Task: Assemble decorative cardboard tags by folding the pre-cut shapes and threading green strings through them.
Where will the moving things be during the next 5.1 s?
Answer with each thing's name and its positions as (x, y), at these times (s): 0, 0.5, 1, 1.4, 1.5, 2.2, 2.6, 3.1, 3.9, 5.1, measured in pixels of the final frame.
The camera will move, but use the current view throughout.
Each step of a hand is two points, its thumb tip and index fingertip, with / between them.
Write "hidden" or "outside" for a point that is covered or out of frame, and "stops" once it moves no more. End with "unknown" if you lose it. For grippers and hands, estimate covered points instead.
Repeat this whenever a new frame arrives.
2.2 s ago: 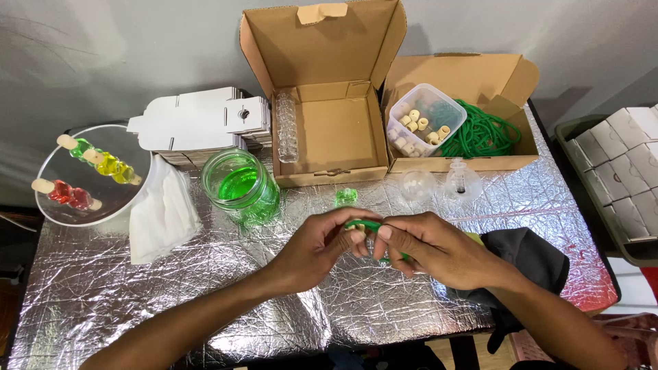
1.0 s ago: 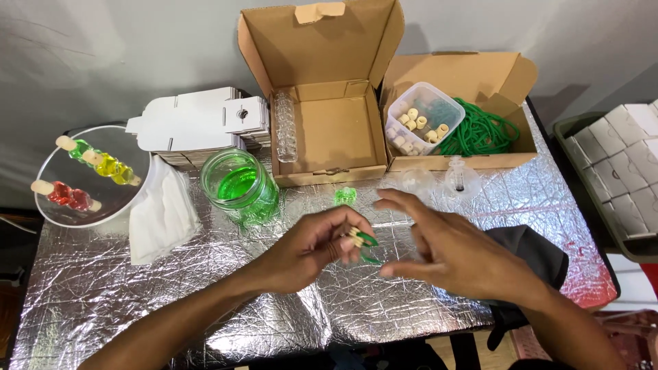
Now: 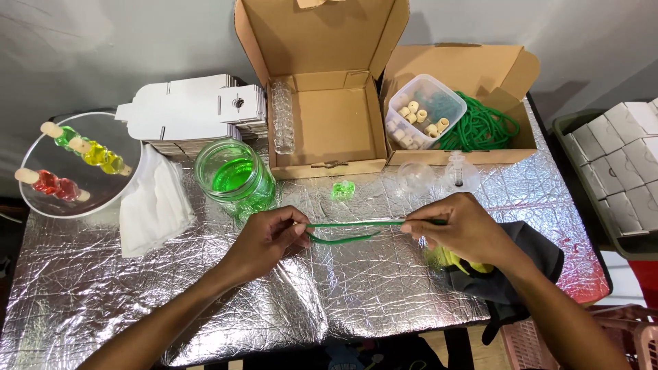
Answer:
green cord: (355, 226) (345, 239) (351, 244) (356, 253) (354, 251) (363, 236) (348, 226) (341, 240) (371, 223) (371, 230)
wooden bottle cap: (305, 229) (329, 236) (329, 243) (331, 243) (325, 242) (323, 232) (310, 227) (296, 222) hidden hidden
left hand: (299, 227)/(309, 231) (328, 229)/(336, 224) (331, 236)/(341, 236) (344, 254)/(347, 243) (338, 250)/(342, 239) (329, 239)/(340, 236) (293, 231)/(299, 227) (354, 260)/(347, 199) (364, 231)/(360, 253) (343, 236)/(353, 251)
right hand: (413, 225)/(404, 220) (351, 279)/(347, 247) (357, 282)/(363, 252) (350, 275)/(360, 284) (360, 264)/(354, 269) (383, 250)/(405, 261) (415, 228)/(395, 229) (364, 239)/(350, 243) (396, 232)/(386, 219) (408, 224)/(408, 216)

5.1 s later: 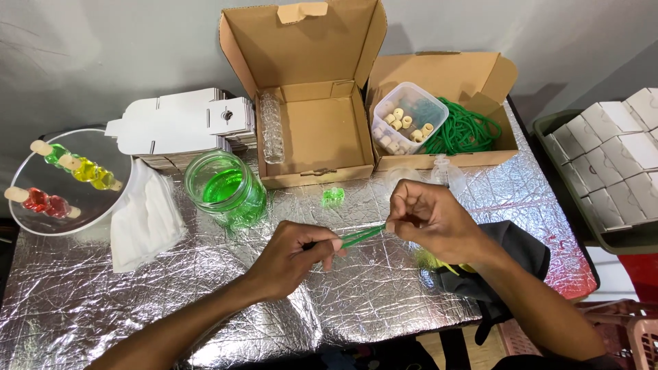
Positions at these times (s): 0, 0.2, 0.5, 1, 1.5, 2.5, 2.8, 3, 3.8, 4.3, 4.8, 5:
green cord: (360, 236) (355, 232) (322, 236) (324, 252) (300, 232) stops
left hand: (332, 243)/(342, 257) (330, 235)/(337, 256) (361, 250)/(367, 233) (351, 249)/(357, 258) (334, 261)/(330, 279) (339, 259)/(330, 273) stops
right hand: (395, 228)/(394, 221) (394, 230)/(396, 221) (371, 247)/(373, 245) (387, 236)/(390, 240) (474, 86)/(462, 88) (399, 117)/(403, 123) (392, 117)/(404, 119) (398, 117)/(403, 123) (399, 128)/(402, 118) (396, 115)/(421, 109) (398, 112)/(384, 111) (401, 105)/(383, 103)

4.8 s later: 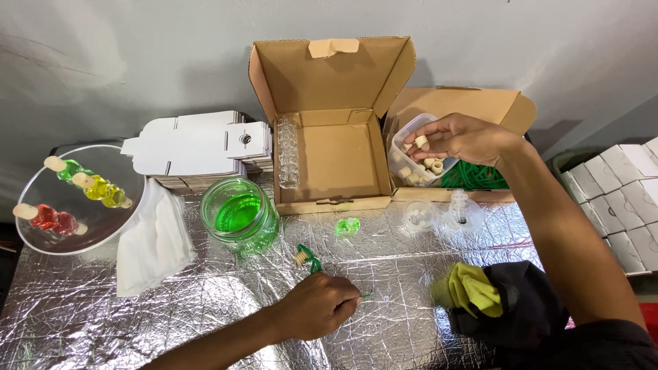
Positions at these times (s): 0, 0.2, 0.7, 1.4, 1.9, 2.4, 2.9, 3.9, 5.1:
green cord: (314, 263) (314, 264) (315, 264) (314, 262) (315, 261) (322, 269) (325, 270) (327, 270) (325, 276)
wooden bottle cap: (300, 258) (301, 257) (300, 257) (302, 256) (303, 255) (295, 249) (291, 249) stops
small wooden bead: (422, 142) (423, 133) (431, 133) (427, 133) (430, 131) (397, 195) (363, 262) (360, 267) (355, 272)
left hand: (356, 299)/(340, 315) (357, 298)/(340, 315) (358, 299)/(343, 314) (356, 299)/(342, 311) (358, 298)/(346, 310) (353, 273)/(351, 283) (345, 270)/(352, 279) (346, 266)/(349, 282) (351, 280)/(358, 268)
right hand: (419, 148)/(404, 145) (422, 142)/(404, 137) (438, 131)/(419, 141) (430, 131)/(414, 135) (430, 134)/(425, 137) (398, 223)/(390, 217) (362, 268)/(360, 258) (362, 277)/(361, 269) (359, 279)/(354, 268)

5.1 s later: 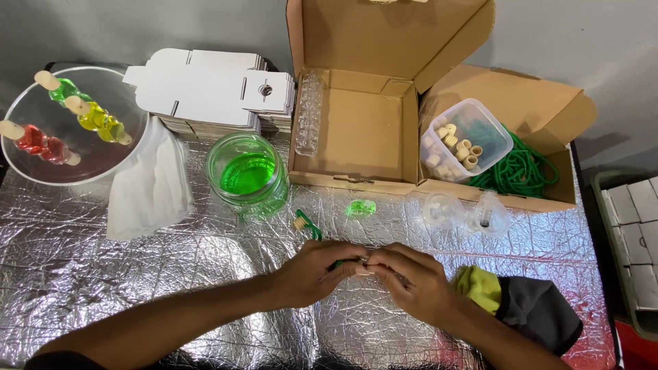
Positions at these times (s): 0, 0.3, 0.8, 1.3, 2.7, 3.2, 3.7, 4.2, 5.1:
green cord: (334, 261) (401, 261) (411, 270) (366, 254) (392, 250) (393, 248) (397, 254) (399, 286) (399, 276)
wooden bottle cap: (299, 223) (310, 228) (329, 238) (349, 248) (357, 244) (359, 243) (357, 243) (363, 247) (384, 229)
small green glass bottle: (361, 208) (361, 208) (361, 208) (361, 208) (361, 208) (361, 208) (361, 208) (361, 208) (346, 222)
small wooden bead: (367, 262) (365, 259) (362, 255) (359, 250) (371, 247) (373, 244) (369, 246) (380, 240) (398, 231)
left hand: (361, 270)/(371, 258) (366, 277)/(366, 274) (355, 254)/(361, 255) (359, 254)/(361, 222) (358, 246)/(362, 241) (360, 248)/(362, 238) (358, 248)/(360, 240) (362, 250)/(356, 239) (349, 234)/(332, 231)
right hand: (371, 271)/(368, 259) (456, 283)/(498, 241) (494, 294)/(494, 274) (369, 264)/(356, 241) (378, 255)/(369, 244) (378, 248)/(367, 236) (372, 253)/(369, 248) (367, 261)/(358, 237) (387, 241)/(382, 221)

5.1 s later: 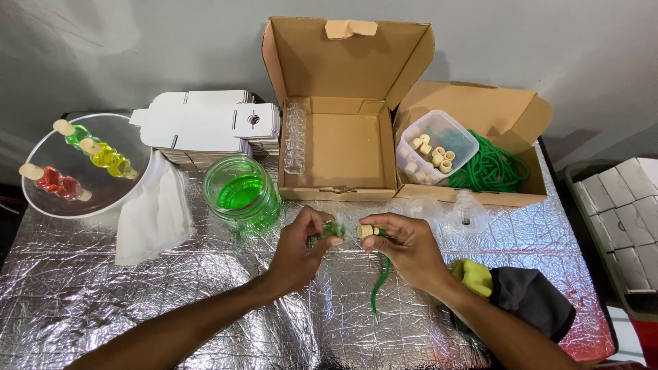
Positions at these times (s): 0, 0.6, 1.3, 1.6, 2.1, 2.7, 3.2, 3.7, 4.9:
green cord: (382, 272) (372, 272) (377, 274) (371, 273) (363, 281) (372, 287) (380, 266) stops
wooden bottle cap: (365, 231) (353, 244) (349, 247) (347, 246) (347, 244) (350, 247) (352, 245) (354, 247) (358, 249)
small green glass bottle: (333, 230) (334, 244) (332, 246) (332, 246) (331, 243) (330, 244) (331, 242) (333, 245) (340, 249)
small wooden bead: (377, 231) (365, 242) (362, 247) hidden hidden hidden (365, 245) (366, 247) (370, 252)
left hand: (334, 238)/(318, 237) (335, 242)/(331, 217) (333, 243)/(333, 214) (331, 238)/(337, 215) (333, 241)/(333, 217) (334, 245)/(334, 220) (333, 248)/(329, 228) (336, 252)/(333, 227) (331, 236)/(334, 258)
right hand: (369, 241)/(363, 224) (357, 249)/(350, 236) (350, 252)/(344, 240) (351, 250)/(340, 245) (355, 249)/(342, 241) (352, 256)/(347, 243) (347, 268)/(349, 226) (347, 269)/(351, 232) (364, 255)/(356, 241)

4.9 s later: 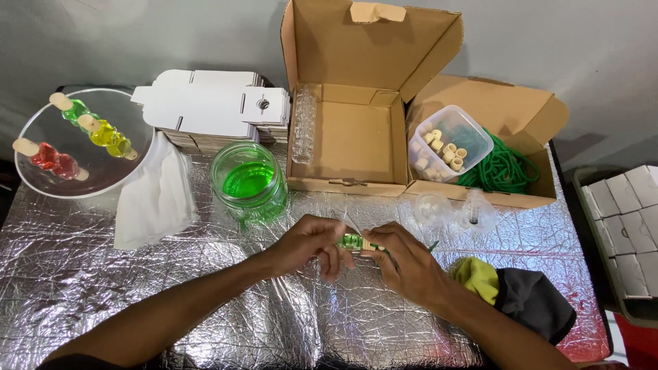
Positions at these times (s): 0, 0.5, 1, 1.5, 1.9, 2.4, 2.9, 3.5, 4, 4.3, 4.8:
green cord: (396, 263) (404, 265) (405, 268) (405, 269) (388, 245) (387, 261) (407, 257) (389, 209) (378, 221) (369, 211) (372, 186)
wooden bottle cap: (369, 244) (368, 246) (369, 250) (364, 243) (360, 244) (358, 252) (356, 259) (345, 232) (355, 246) (348, 243) (349, 230)
small green glass bottle: (351, 243) (348, 250) (354, 251) (349, 244) (351, 243) (335, 257) (338, 257) (327, 238) (346, 249) (336, 247) (338, 231)
small wooden bead: (381, 248) (379, 246) (376, 245) (374, 243) (362, 244) (362, 252) (361, 259) (349, 226) (357, 243) hidden hidden
left hand: (342, 229)/(344, 252) (360, 272)/(360, 219) (355, 263)/(351, 250) (357, 254)/(352, 240) (362, 262)/(370, 233) (368, 270)/(361, 264) (363, 272)/(359, 259) (349, 241)/(349, 219) (358, 255)/(365, 235) (354, 246)/(360, 235) (355, 238)/(353, 220)
right hand: (374, 250)/(368, 236) (374, 252)/(362, 239) (370, 256)/(366, 254) (366, 250)/(362, 241) (372, 245)/(365, 235) (377, 264)/(369, 258) (434, 272)/(430, 249) (402, 203)/(404, 201) (371, 223)/(395, 210) (368, 209)/(373, 202) (372, 162)/(384, 169)

